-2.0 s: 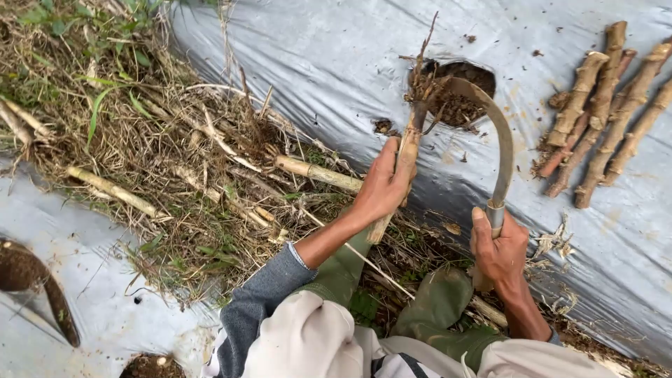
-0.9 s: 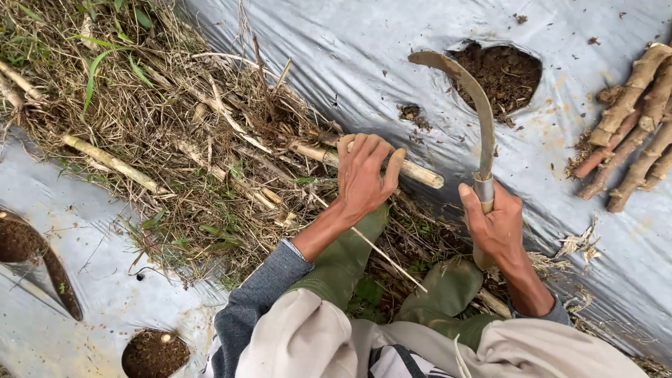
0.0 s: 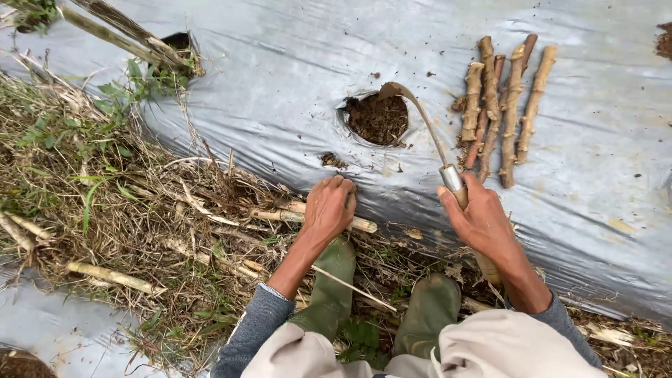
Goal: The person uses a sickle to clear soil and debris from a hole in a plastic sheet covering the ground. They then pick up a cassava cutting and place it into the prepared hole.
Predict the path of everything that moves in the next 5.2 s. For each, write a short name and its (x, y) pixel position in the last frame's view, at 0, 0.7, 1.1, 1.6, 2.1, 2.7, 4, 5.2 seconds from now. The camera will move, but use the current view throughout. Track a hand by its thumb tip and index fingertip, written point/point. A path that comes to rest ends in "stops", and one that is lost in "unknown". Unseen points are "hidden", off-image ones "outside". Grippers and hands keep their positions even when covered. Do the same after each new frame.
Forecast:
curved sickle with wooden handle: (443, 160) (463, 168) (488, 148) (473, 163) (442, 182) (455, 185) (437, 194) (438, 196)
left hand: (351, 195)/(352, 195) (379, 163)/(382, 170) (382, 147)/(386, 123) (372, 146)/(366, 145) (370, 149)/(366, 144) (367, 148)/(363, 144) (380, 137)/(388, 116) (354, 179)/(362, 175)
right hand: (441, 194)/(450, 192) (470, 200)/(478, 203) (490, 192)/(505, 191) (459, 207)/(462, 222) (428, 209)/(425, 234) (432, 219)/(430, 239) (418, 221)/(419, 238) (421, 217)/(417, 235)

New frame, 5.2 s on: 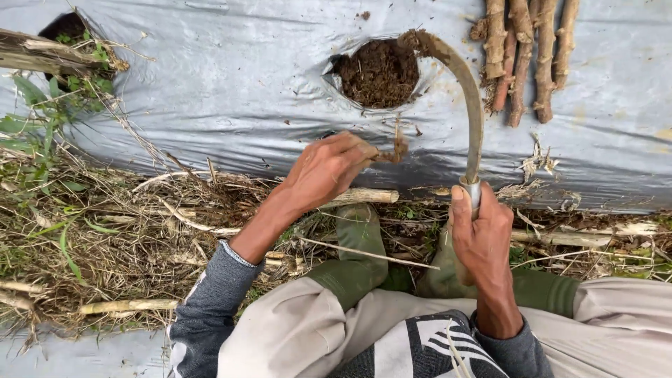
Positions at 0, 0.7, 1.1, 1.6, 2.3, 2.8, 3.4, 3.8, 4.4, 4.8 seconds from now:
curved sickle with wooden handle: (474, 160) (454, 160) (444, 128) (483, 94) (475, 118) (457, 116) (467, 134) (459, 135) (445, 119) (447, 118)
left hand: (368, 161)/(375, 153) (379, 153)/(378, 153) (350, 56)/(353, 35) (349, 57)/(355, 37) (334, 45)/(343, 29) (333, 46)/(344, 30) (336, 47)/(345, 34) (339, 48)/(346, 30) stops
right hand: (459, 190)/(456, 207) (450, 194)/(446, 206) (442, 157)/(441, 168) (503, 130)/(540, 119) (485, 144)/(494, 166) (462, 150)/(473, 163) (473, 164)/(482, 187) (467, 168)/(485, 170) (455, 147)/(472, 158) (457, 140)/(479, 150)

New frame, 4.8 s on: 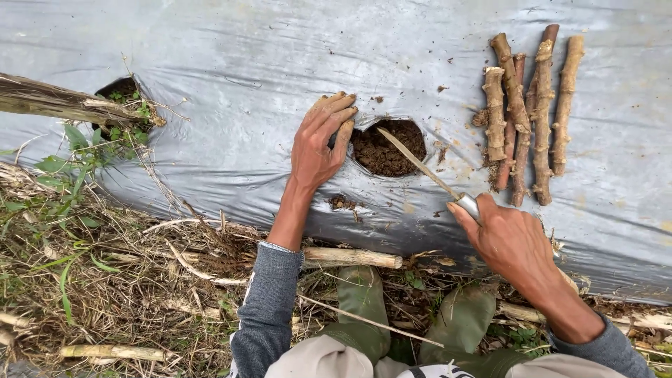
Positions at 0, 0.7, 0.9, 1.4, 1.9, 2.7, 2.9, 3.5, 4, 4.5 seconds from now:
curved sickle with wooden handle: (446, 188) (449, 198) (444, 199) (487, 205) (475, 196) (452, 184) (460, 193) (490, 206) (496, 197) (505, 200)
left hand: (352, 120)/(359, 109) (353, 123)/(359, 110) (354, 123)/(359, 111) (355, 125)/(358, 109) (361, 129)/(360, 112) (356, 131)/(357, 115) (355, 130)/(357, 115) (356, 128)/(355, 110) (360, 139)/(358, 130) (384, 154)/(387, 139)
right hand: (456, 210)/(478, 221) (454, 227)/(478, 238) (448, 223)/(468, 234) (491, 248)/(513, 259) (480, 225)/(491, 237) (448, 206)/(470, 220) (463, 218)/(484, 233) (493, 250)/(508, 265) (491, 234)/(507, 263) (496, 236)/(507, 268)

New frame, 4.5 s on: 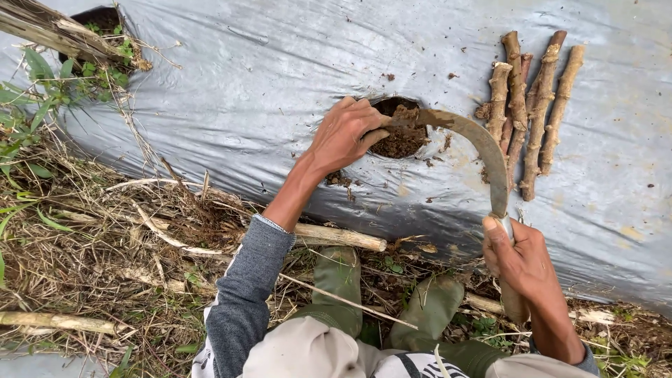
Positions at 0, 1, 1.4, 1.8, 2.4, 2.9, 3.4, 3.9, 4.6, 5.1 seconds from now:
curved sickle with wooden handle: (499, 191) (484, 157) (474, 165) (474, 164) (472, 167) (470, 167) (465, 189) (451, 203) (461, 188) (469, 196)
left hand: (386, 135)/(391, 121) (363, 171)/(365, 164) (372, 129)/(372, 130) (376, 127)/(377, 129) (373, 122)/(374, 117) (386, 134)/(393, 127) (377, 155)/(372, 134) (360, 166)/(359, 153) stops
right hand: (487, 224)/(492, 256) (447, 187)/(452, 207) (447, 190)/(453, 209) (445, 193)/(452, 211) (444, 196)/(454, 215) (445, 195)/(454, 215) (473, 224)/(481, 238) (463, 235)/(487, 238) (464, 213)/(486, 219) (472, 225)/(497, 228)

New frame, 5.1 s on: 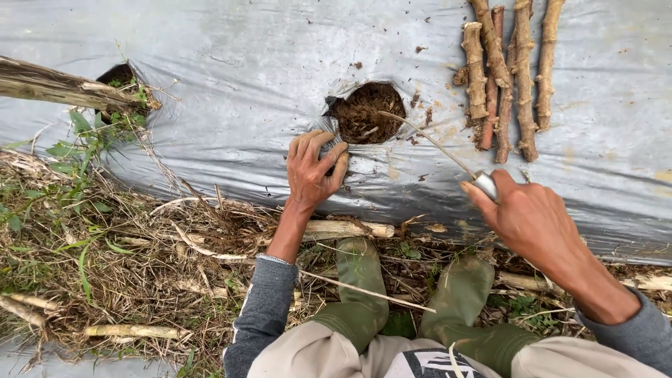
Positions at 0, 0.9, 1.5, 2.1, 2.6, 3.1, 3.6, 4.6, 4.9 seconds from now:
curved sickle with wooden handle: (462, 166) (480, 166) (478, 165) (434, 163) (429, 161) (431, 161) (421, 155) (435, 178) (449, 174)
left hand: (346, 153)/(346, 145) (343, 129)/(347, 128) (337, 127)/(339, 126) (333, 134)/(334, 135) (352, 133)/(335, 127) (339, 141)/(337, 136) (327, 138)/(337, 137) (341, 138)/(341, 137) (347, 186)/(345, 184)
right hand: (468, 195)/(499, 194) (480, 201)/(497, 209) (478, 200)/(496, 208) (439, 195)/(439, 201) (437, 191)/(439, 200) (440, 193)/(439, 202) (430, 180)/(425, 196) (438, 212)/(439, 227) (446, 209)/(452, 226)

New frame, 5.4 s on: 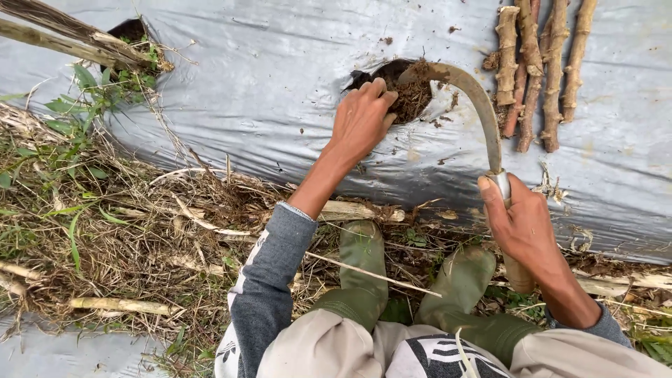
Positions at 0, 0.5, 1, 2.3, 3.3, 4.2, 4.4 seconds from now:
curved sickle with wooden handle: (494, 152) (497, 150) (521, 148) (498, 139) (464, 142) (460, 149) (428, 141)
left hand: (393, 114)/(389, 97) (403, 200)/(410, 182) (372, 127)/(382, 115) (367, 96)/(370, 68) (355, 102)/(370, 79) (349, 109)/(353, 79) (347, 107)/(342, 66)
right hand: (485, 186)/(490, 206) (485, 185)/(491, 201) (515, 193)/(525, 207) (499, 178)/(505, 185) (469, 169)/(491, 171) (469, 182)/(503, 182) (435, 165)/(462, 168)

